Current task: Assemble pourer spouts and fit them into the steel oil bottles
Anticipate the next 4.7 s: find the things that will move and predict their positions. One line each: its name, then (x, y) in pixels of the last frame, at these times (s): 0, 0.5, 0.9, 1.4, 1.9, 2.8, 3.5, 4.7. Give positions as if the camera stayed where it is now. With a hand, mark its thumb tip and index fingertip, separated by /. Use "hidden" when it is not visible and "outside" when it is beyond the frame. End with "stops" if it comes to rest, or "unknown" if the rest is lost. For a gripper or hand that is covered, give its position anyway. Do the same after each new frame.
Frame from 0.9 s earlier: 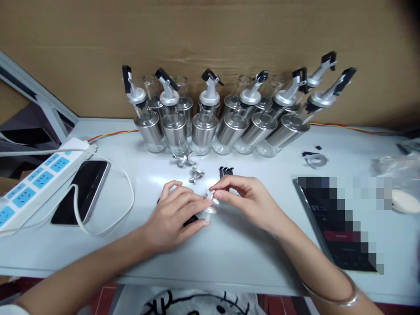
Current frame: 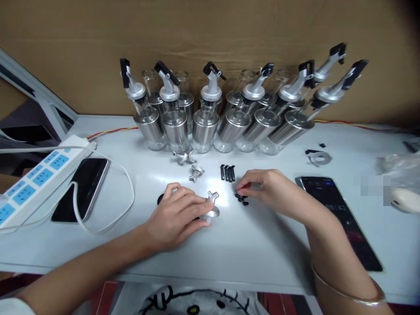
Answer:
silver pourer spout body: (213, 205) (213, 204) (213, 204) (213, 202) (212, 199) (212, 197) (212, 201) (219, 188)
small black spout cap: (238, 195) (228, 192) (223, 195) (222, 189) (223, 186) (221, 186) (221, 190) (227, 177)
left hand: (208, 220)/(212, 209) (208, 219)/(212, 207) (208, 219)/(212, 207) (208, 217)/(212, 207) (205, 212)/(212, 201) (203, 211)/(210, 198) (206, 217)/(213, 204) (195, 198)/(192, 191)
right hand: (238, 190)/(236, 194) (229, 190)/(226, 191) (232, 191)/(225, 191) (225, 190)/(221, 192) (225, 189)/(222, 186) (219, 197)/(217, 168) (220, 189)/(207, 190) (220, 178)/(212, 184)

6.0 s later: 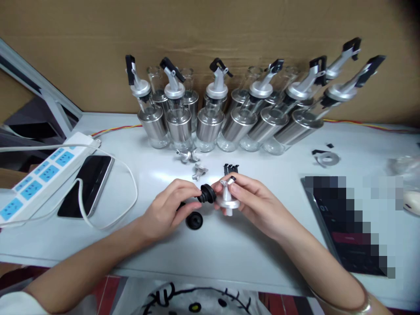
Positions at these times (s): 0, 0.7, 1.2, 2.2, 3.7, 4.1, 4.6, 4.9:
silver pourer spout body: (227, 198) (233, 182) (223, 186) (221, 194) (213, 192) (209, 191) (203, 192) (205, 191)
small black spout cap: (233, 179) (244, 166) hidden hidden hidden hidden hidden hidden
black ribbed rubber stopper: (207, 194) (210, 199) (209, 199) (212, 204) (205, 199) stops
left hand: (198, 202)/(201, 196) (199, 206)/(206, 203) (198, 207)/(205, 205) (199, 210)/(205, 209) (197, 208)/(206, 187) (203, 208)/(208, 190) (206, 217)/(203, 182) (207, 213)/(201, 193)
right hand: (226, 184)/(217, 191) (235, 172)/(225, 175) (229, 178)/(225, 181) (223, 184)/(225, 191) (214, 188)/(211, 188) (213, 205)/(212, 187) (212, 211)/(206, 194) (214, 211)/(208, 193)

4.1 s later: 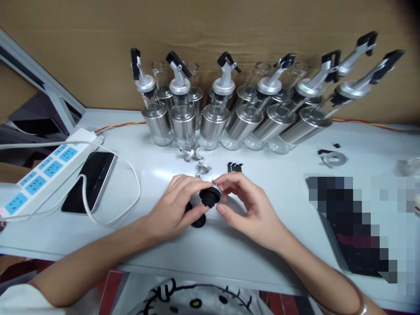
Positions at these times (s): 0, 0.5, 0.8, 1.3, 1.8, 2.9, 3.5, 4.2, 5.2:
silver pourer spout body: (214, 189) (207, 190) (209, 189) (209, 194) (207, 196) (207, 198) (211, 188) (211, 196) (209, 203)
small black spout cap: hidden hidden hidden hidden hidden hidden hidden (207, 180) (213, 187)
black ribbed rubber stopper: (209, 197) (208, 201) (210, 199) (209, 205) (208, 207) (208, 209) (213, 202) (207, 212) (197, 214)
left hand: (207, 207)/(213, 188) (210, 215)/(208, 180) (212, 211)/(205, 191) (208, 213)/(203, 208) (203, 213)/(198, 210) (202, 214)/(196, 213) (205, 204)/(205, 193) (210, 212)/(215, 200) (204, 210)/(210, 206)
right hand: (217, 204)/(216, 185) (216, 210)/(210, 193) (219, 209)/(212, 192) (218, 214)/(208, 196) (216, 217)/(206, 200) (217, 216)/(210, 207) (221, 206)/(216, 193) (214, 205)/(215, 203) (249, 166)/(247, 166)

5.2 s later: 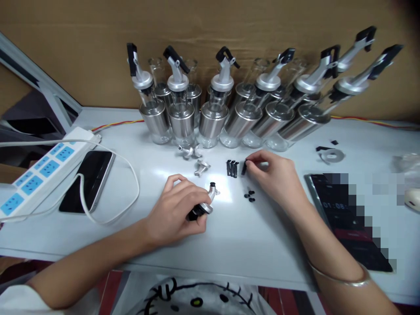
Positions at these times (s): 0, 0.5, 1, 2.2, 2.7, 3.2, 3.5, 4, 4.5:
silver pourer spout body: (209, 200) (215, 203) (217, 205) (214, 203) (214, 203) (214, 204) (215, 205) (214, 206) (218, 213)
black ribbed rubber stopper: (197, 212) (206, 212) (208, 216) (206, 215) (205, 215) (205, 216) (205, 215) (206, 219) (208, 226)
black spout lever: (244, 168) (227, 189) (225, 193) (223, 188) (224, 190) (223, 191) (224, 192) (224, 192) (230, 208)
left hand: (204, 208)/(209, 204) (218, 218)/(213, 207) (220, 221)/(214, 210) (219, 227)/(210, 203) (221, 231)/(209, 203) (220, 231)/(209, 203) (218, 230)/(209, 204) (218, 234)/(208, 206) (220, 240)/(212, 211)
right hand: (248, 163)/(246, 164) (226, 180)/(220, 179) (220, 187)/(215, 186) (223, 188)/(213, 196) (228, 195)/(210, 192) (226, 198)/(210, 196) (227, 197)/(210, 198) (224, 200)/(209, 202) (223, 188)/(216, 207)

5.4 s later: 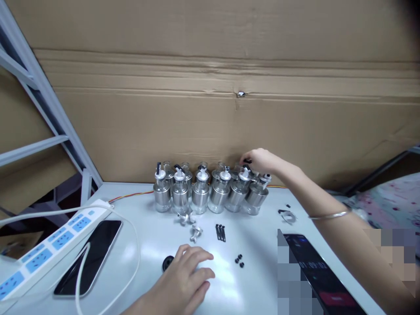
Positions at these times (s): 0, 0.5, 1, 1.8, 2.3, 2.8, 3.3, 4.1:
silver pourer spout body: hidden hidden (342, 147) (252, 179) (224, 190) (217, 197) (214, 203) (242, 195)
black ribbed rubber stopper: hidden hidden hidden hidden (222, 196) (215, 204) (212, 211) (239, 205)
black spout lever: (247, 161) (249, 159) (333, 140) (229, 201) (229, 182) (220, 188) (217, 194) (243, 183)
steel and glass oil bottle: (238, 178) (238, 176) (271, 155) (208, 251) (207, 255) (207, 258) (210, 267) (230, 240)
left hand: (201, 279)/(213, 278) (202, 278)/(212, 278) (204, 276)/(208, 246) (211, 309)/(204, 243) (211, 304)/(202, 244) (212, 306)/(200, 245) outside/(196, 247) outside/(203, 246)
right hand: (249, 165)/(241, 166) (248, 161)/(244, 162) (305, 130)/(299, 127) (211, 201)/(214, 202) (220, 186)/(224, 176) (215, 191)/(216, 182) (213, 196)/(213, 190) (231, 190)/(233, 184)

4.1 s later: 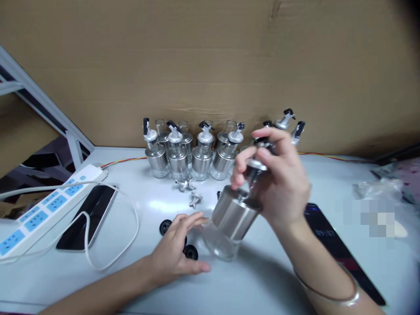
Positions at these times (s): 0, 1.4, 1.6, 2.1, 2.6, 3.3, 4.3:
silver pourer spout body: (258, 160) (260, 122) stops
black ribbed rubber stopper: (253, 174) hidden hidden hidden hidden hidden (250, 136)
black spout lever: (262, 143) (265, 113) stops
steel and glass oil bottle: (234, 217) (247, 145) stops
silver pourer spout body: (195, 200) (195, 200) (195, 200) (195, 200) (195, 198) (205, 204) (201, 227)
assembled silver pourer with black lever: (267, 126) (263, 135) stops
left hand: (209, 283)/(200, 213) (207, 256)/(216, 247) (205, 250)/(214, 250) (209, 250)/(210, 246) (213, 258)/(210, 245) (202, 234)/(208, 211) (203, 241)/(207, 233)
right hand: (244, 153)/(247, 144) (250, 137)/(264, 117) (250, 138)/(258, 118) (247, 142)/(265, 120) (204, 199)/(191, 197) (209, 213)/(210, 207) (211, 218)/(207, 217)

